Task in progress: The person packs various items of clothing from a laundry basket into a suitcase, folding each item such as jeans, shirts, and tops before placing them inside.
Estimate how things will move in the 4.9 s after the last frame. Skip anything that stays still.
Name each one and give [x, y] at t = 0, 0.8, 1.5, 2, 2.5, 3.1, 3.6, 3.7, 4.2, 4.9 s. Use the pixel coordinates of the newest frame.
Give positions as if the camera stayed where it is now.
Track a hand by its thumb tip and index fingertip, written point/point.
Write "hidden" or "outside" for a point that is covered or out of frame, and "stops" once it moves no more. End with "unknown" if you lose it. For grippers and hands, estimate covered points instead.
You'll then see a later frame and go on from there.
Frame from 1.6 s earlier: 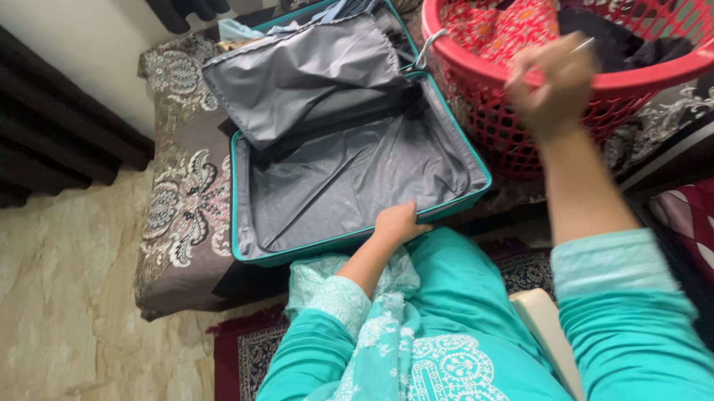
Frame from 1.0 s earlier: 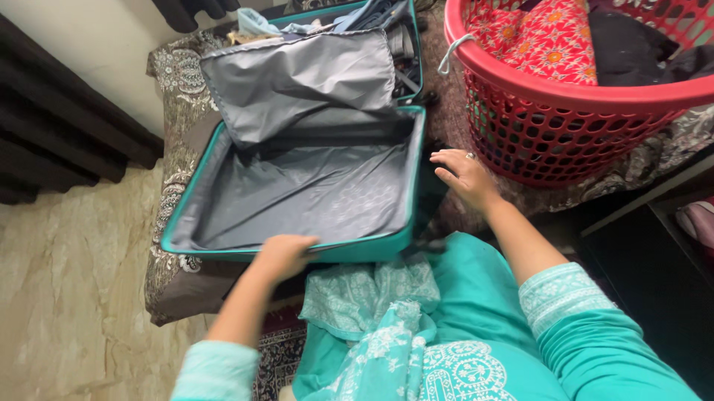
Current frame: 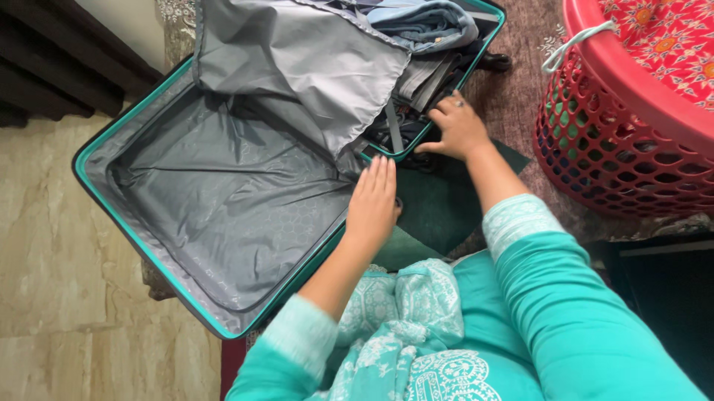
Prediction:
teal suitcase: [273, 145] [300, 131] [293, 141] [293, 135] [301, 143] [301, 149] stops
left hand: [395, 213]/[388, 162] [358, 210]/[316, 173] [344, 217]/[302, 182] [328, 218]/[297, 176] [302, 228]/[277, 190] [387, 209]/[375, 171] [408, 173]/[390, 139] [407, 171]/[388, 136] stops
right hand: [418, 152]/[432, 117] [406, 183]/[421, 166] [447, 169]/[466, 152] [475, 173]/[501, 159] [468, 238]/[495, 227] [456, 159]/[459, 152] [395, 105]/[411, 106] [394, 105]/[410, 105] [398, 106]/[406, 110] [397, 111]/[406, 113]

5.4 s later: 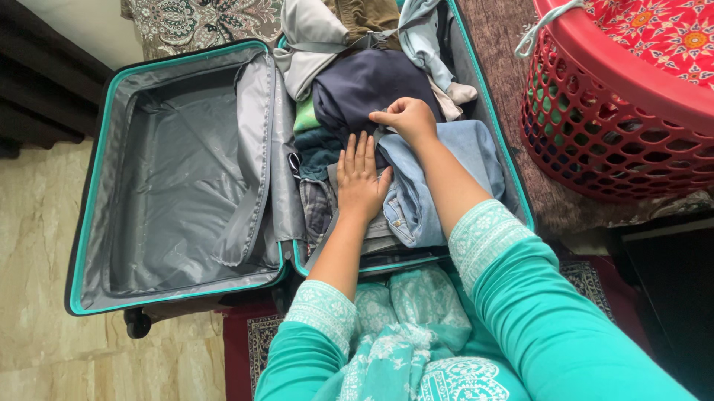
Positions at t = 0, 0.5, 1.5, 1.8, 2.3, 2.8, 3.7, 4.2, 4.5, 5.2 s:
light blue jeans: [435, 184] [435, 184] [431, 182] [438, 179] [391, 247] [400, 241] [397, 237] [386, 242] [360, 250] [359, 245]
left hand: [391, 170]/[368, 137] [383, 193]/[380, 185] [393, 293]/[401, 274] [374, 252]/[351, 225] [336, 248]/[341, 226] [336, 234]/[350, 229] [333, 251]/[307, 226] [251, 245]/[249, 237] [204, 270]/[164, 270] [384, 256]/[370, 227]
right hand: [373, 118]/[391, 121] [395, 185]/[414, 175] [431, 219]/[442, 180] [458, 220]/[475, 183] [423, 208]/[452, 169] [380, 304]/[371, 257] [507, 227]/[511, 196] [503, 216]/[512, 190] [539, 196]/[520, 188] [520, 226]/[522, 212]

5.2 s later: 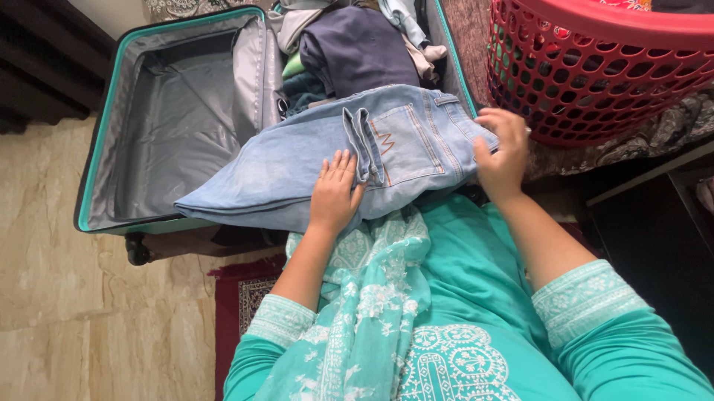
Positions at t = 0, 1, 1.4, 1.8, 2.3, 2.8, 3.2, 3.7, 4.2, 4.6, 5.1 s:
light blue jeans: [340, 158] [337, 159] [336, 160] [336, 160] [346, 154] [342, 156] [348, 158] [347, 157] [349, 160] [377, 150] [381, 154]
left hand: [365, 184]/[353, 157] [351, 185]/[352, 160] [354, 186]/[358, 164] [394, 208]/[403, 194] [293, 176]/[277, 162] [255, 173]/[239, 164] [251, 185]/[242, 176] [218, 180]/[203, 186] [252, 174]/[216, 149] [360, 191]/[351, 155] [311, 188]/[314, 163]
right hand: [480, 140]/[480, 124] [417, 194]/[410, 187] [410, 168]/[387, 159] [414, 156]/[414, 121] [458, 139]/[464, 102] [427, 149]/[437, 111] [404, 172]/[415, 140] [404, 173]/[414, 143] [379, 216]/[377, 175] [383, 215]/[378, 175] [382, 210]/[378, 176]

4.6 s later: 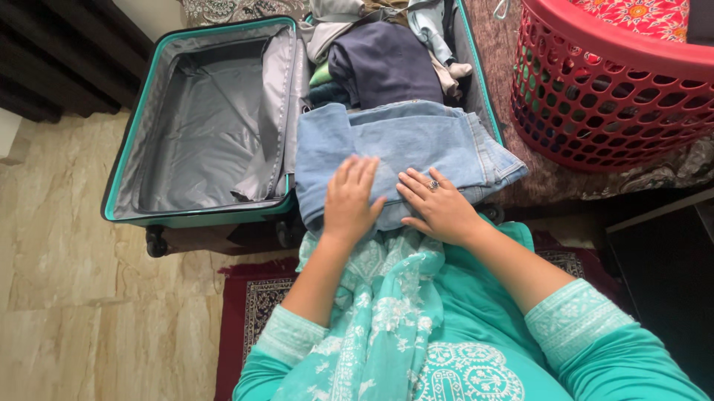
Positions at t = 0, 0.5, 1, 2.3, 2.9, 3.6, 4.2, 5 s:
light blue jeans: [402, 158] [406, 162] [411, 158] [412, 165] [345, 161] [404, 158] [402, 154] [397, 175]
left hand: [382, 197]/[377, 161] [335, 190]/[340, 167] [387, 202]/[399, 177] [350, 176]/[350, 162] [287, 173]/[274, 143] [408, 179]/[394, 136] [412, 179]/[404, 139] [372, 182]/[349, 163]
right hand: [403, 222]/[401, 183] [402, 217]/[400, 183] [418, 179]/[408, 161] [395, 204]/[401, 163] [385, 217]/[381, 183] [433, 162]/[433, 136] [399, 176]/[408, 135] [422, 161]/[458, 132]

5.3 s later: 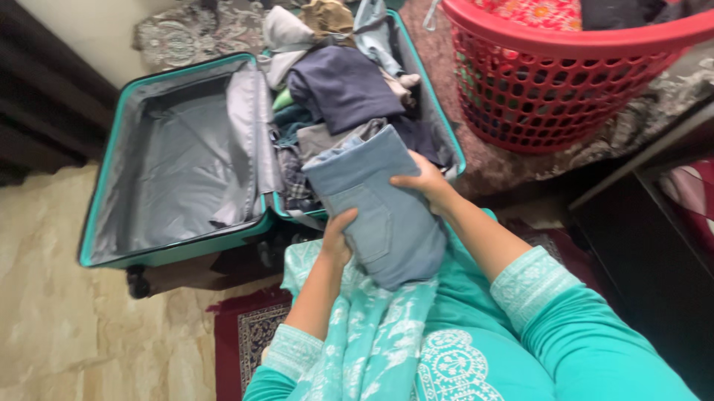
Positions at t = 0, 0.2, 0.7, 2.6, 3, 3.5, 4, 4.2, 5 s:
light blue jeans: [377, 206] [375, 205] [374, 190] outside stops
grey denim shorts: [318, 138] [318, 138] [318, 138] [318, 138] [348, 157] [349, 161] [352, 147] [373, 152] [367, 187]
left hand: [354, 211]/[358, 195] [343, 223]/[359, 196] [320, 193]/[334, 184] [355, 199]/[346, 189] [353, 207]/[345, 198] [334, 199]/[310, 188] [356, 191]/[310, 179] [317, 193]/[292, 176] [294, 199]/[272, 199]
right hand: [393, 181]/[392, 156] [400, 203]/[387, 165] [401, 194]/[383, 166] unknown

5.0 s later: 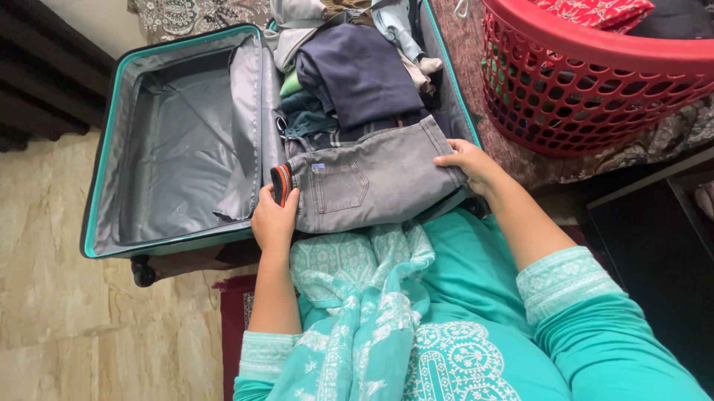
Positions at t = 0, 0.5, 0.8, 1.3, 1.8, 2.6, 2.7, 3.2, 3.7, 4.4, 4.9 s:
grey denim shorts: [374, 178] [372, 175] [394, 172] [351, 178] [354, 173] [360, 166] [351, 174] [450, 63] [524, 43] [612, 20] [608, 35]
left hand: [296, 190]/[273, 188] [297, 188]/[271, 178] [359, 203]/[340, 171] [376, 214]/[365, 186] [355, 217]/[354, 199] [351, 189]/[316, 165] [349, 187]/[317, 165] [349, 187]/[338, 174] [362, 194]/[352, 185] stops
right hand: [435, 160]/[433, 143] [436, 158]/[432, 141] [435, 157]/[427, 145] [382, 211]/[370, 161] [381, 202]/[369, 174] [371, 226]/[357, 196] [368, 229]/[361, 189] [494, 80]/[530, 36] unknown

